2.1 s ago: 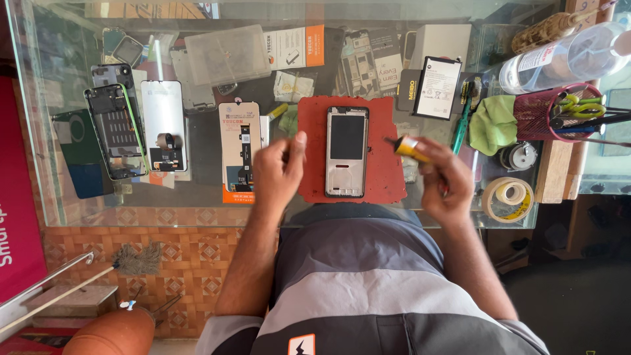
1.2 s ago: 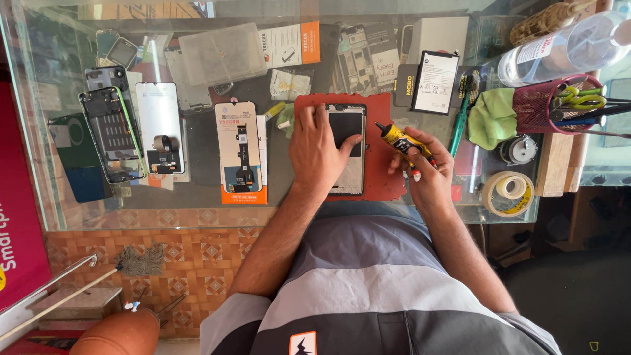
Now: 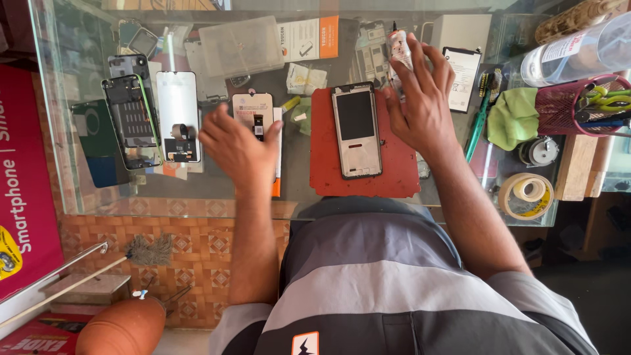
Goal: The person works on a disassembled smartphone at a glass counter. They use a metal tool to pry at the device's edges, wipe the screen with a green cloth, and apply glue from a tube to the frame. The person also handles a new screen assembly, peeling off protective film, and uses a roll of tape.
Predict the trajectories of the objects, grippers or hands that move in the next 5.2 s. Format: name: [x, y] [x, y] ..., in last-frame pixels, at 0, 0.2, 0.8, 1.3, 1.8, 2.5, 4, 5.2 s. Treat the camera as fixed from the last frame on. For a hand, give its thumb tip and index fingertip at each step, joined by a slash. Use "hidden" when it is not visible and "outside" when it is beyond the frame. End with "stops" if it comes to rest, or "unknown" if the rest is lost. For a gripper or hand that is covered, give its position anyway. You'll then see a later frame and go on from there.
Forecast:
yellow T-7000 glue tube: [399, 54] [412, 52] [437, 56] stops
new screen assembly with flex cable: [254, 128] [253, 137] [327, 133] [396, 147] [403, 182] [405, 182] [391, 165] [426, 202]
blue protective film: hidden hidden [335, 171] [415, 144] [414, 155] [400, 146] [484, 104] [457, 117]
left hand: [282, 120]/[231, 108] [273, 127]/[228, 113] [304, 118]/[292, 93] [336, 151]/[340, 130] [379, 174]/[386, 150] [380, 182]/[384, 136] [367, 159]/[363, 123] [396, 152]/[408, 138]
right hand: [390, 90]/[395, 61] [394, 111]/[401, 82] [360, 189]/[363, 158] [410, 141]/[426, 111] [473, 120]/[426, 107] [386, 168]/[400, 146] [484, 113]/[491, 116] [422, 149]/[440, 128]

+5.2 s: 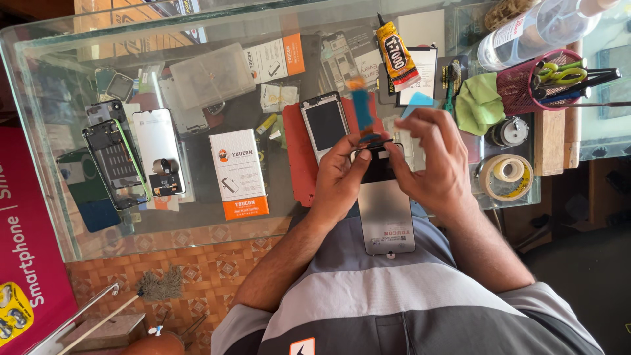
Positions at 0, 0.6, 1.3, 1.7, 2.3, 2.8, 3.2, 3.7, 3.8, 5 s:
new screen assembly with flex cable: [384, 198] [386, 203] [385, 203] [385, 204] [383, 203] [381, 204] [379, 199] [402, 207] [404, 207] [400, 212]
left hand: [369, 153]/[378, 137] [377, 155]/[377, 128] [370, 142]/[381, 148] [373, 137]/[381, 147] [370, 133]/[371, 154] [369, 132]/[372, 150] [359, 128]/[368, 144] [391, 148]/[418, 155] [393, 148]/[420, 157] [418, 160]/[429, 151]
right hand: [391, 146]/[402, 124] [388, 151]/[384, 135] [387, 151]/[381, 144] [384, 156]/[377, 148] [381, 155]/[379, 147] [379, 157]/[379, 149] [409, 166]/[415, 157] [419, 175]/[430, 146] [420, 175]/[432, 150] [429, 189]/[427, 174]

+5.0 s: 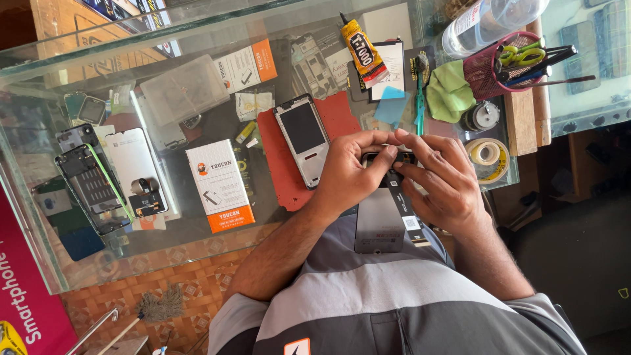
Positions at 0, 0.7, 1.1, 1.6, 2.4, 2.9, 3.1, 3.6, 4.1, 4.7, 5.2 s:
new screen assembly with flex cable: [382, 203] [385, 207] [399, 210] [410, 219] [405, 211] [396, 204] [400, 198] [389, 192] [384, 191] [381, 189] [377, 184]
left hand: [393, 150]/[402, 140] [393, 156]/[402, 144] [410, 161]/[417, 148] [423, 174]/[430, 159] [419, 178]/[426, 166] [404, 165]/[410, 147] [385, 162]/[406, 144] [372, 188]/[392, 136] [375, 160]/[388, 131] [383, 144]/[387, 144] [369, 141]/[380, 157]
right hand: [406, 178]/[402, 163] [407, 181]/[401, 166] [431, 187]/[426, 167] [437, 197]/[445, 181] [426, 179]/[423, 169] [418, 169]/[413, 158] [420, 167]/[421, 143] [394, 179]/[392, 146] [397, 141]/[393, 141] [400, 148]/[405, 140] [383, 154]/[385, 144]

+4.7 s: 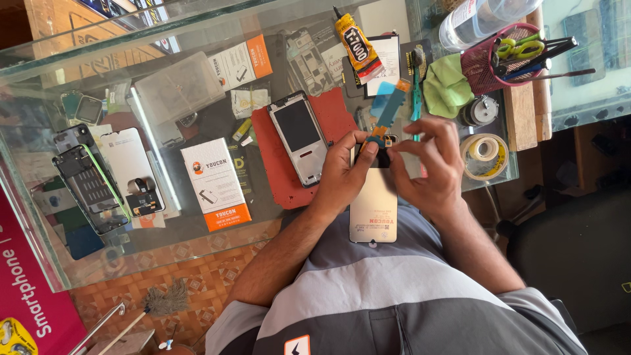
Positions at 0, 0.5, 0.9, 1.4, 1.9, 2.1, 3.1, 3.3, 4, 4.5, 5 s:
left hand: [376, 144]/[380, 144] [362, 141]/[374, 157] [354, 138]/[369, 144] [341, 137]/[373, 149] [383, 176]/[397, 148] [380, 165]/[380, 138] [363, 157]/[361, 145] [365, 171]/[363, 140] [368, 173]/[353, 133] [380, 176]/[377, 134] [384, 181]/[386, 147]
right hand: [393, 149]/[398, 141] [376, 155]/[377, 145] [363, 164]/[363, 155] [432, 142]/[444, 104] [394, 174]/[397, 162] [392, 178]/[394, 168] [394, 191]/[379, 171] [394, 189]/[378, 172] [395, 203]/[375, 176] [394, 172]/[409, 133] [401, 165]/[394, 158]

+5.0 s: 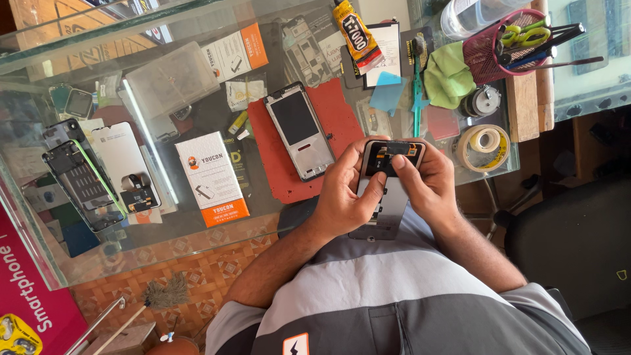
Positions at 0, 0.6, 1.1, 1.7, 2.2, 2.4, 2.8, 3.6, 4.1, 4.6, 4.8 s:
yellow T-7000 glue tube: [358, 35] [358, 35] [358, 35] [358, 35] [358, 35] [358, 35] [358, 35] [358, 35] [348, 41] [337, 90] [343, 128]
new screen assembly with flex cable: [385, 190] [386, 191] [375, 180] [362, 178] [366, 181] [360, 177] [341, 181] [206, 185] stops
left hand: [383, 177]/[385, 142] [384, 179]/[389, 144] [366, 162]/[362, 120] [354, 152]/[360, 122] [372, 158]/[378, 151] [364, 156]/[370, 150] [327, 180]/[319, 133] [187, 188]/[173, 167] [171, 186]/[168, 170] [303, 141]/[287, 120] [301, 138]/[294, 121]
right hand: [400, 160]/[392, 154] [397, 158]/[393, 154] [383, 179]/[392, 128] [377, 175]/[380, 163] [398, 114]/[392, 115] [406, 117]/[390, 108] [363, 141]/[354, 124] [362, 108]/[374, 87] [357, 51]/[363, 34] [359, 94]/[362, 90] [370, 126]/[369, 124]

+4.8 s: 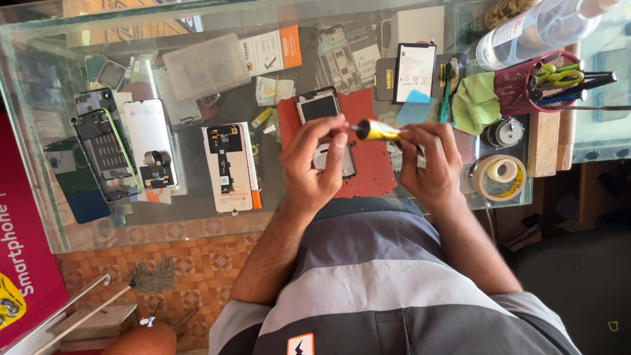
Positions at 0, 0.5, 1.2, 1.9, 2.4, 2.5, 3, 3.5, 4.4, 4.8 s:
yellow T-7000 glue tube: [383, 132] [395, 148] [413, 173] [420, 163] [429, 158] [433, 159] [433, 155] [446, 144] [462, 161] [421, 145]
silver and black phone frame: [325, 132] [325, 132] [325, 132] [325, 132] [325, 132] [325, 132] [325, 132] [325, 132] [342, 137] [347, 118]
left hand: [344, 135]/[341, 117] [353, 156]/[350, 152] [371, 187]/[363, 192] [370, 166]/[364, 167] [353, 162]/[349, 166] [345, 159]/[341, 167] [380, 151]/[380, 151] [392, 133]/[371, 147] [348, 128]/[315, 85] [419, 170]/[419, 129]
right hand: [408, 135]/[410, 132] [424, 145]/[423, 146] [429, 166]/[416, 159] [437, 161]/[426, 154] [446, 159]/[437, 147] [452, 158]/[442, 146] [451, 161]/[441, 147] [453, 151]/[458, 145] [470, 162]/[467, 144] [432, 149]/[419, 137]

